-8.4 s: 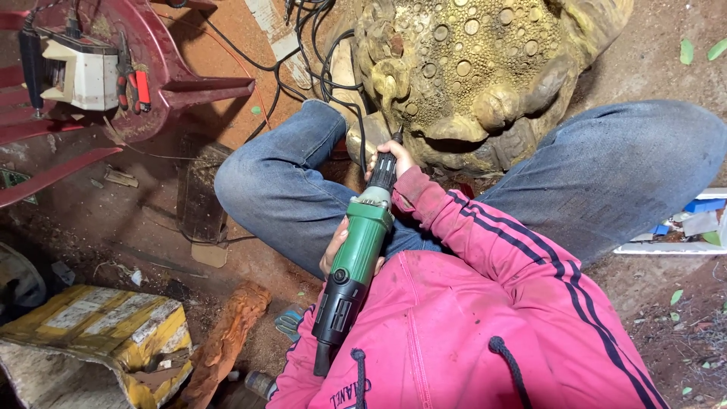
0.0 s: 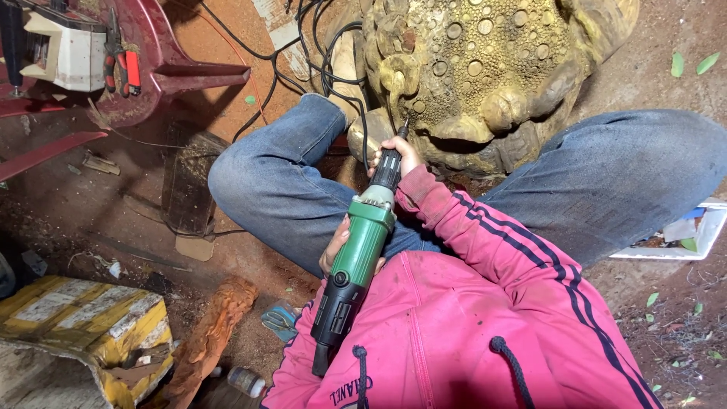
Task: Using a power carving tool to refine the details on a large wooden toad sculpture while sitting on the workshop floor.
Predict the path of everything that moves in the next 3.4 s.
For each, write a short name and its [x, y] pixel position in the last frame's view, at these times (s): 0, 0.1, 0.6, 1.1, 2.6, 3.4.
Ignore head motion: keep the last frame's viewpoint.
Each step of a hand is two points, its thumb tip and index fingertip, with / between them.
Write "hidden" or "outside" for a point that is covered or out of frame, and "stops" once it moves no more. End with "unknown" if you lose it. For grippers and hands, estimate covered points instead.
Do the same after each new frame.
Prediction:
left hand: [390, 254]/[355, 230] [390, 254]/[355, 230] [389, 253]/[356, 229] [370, 262]/[350, 237] [364, 298]/[343, 233] [364, 296]/[344, 233]

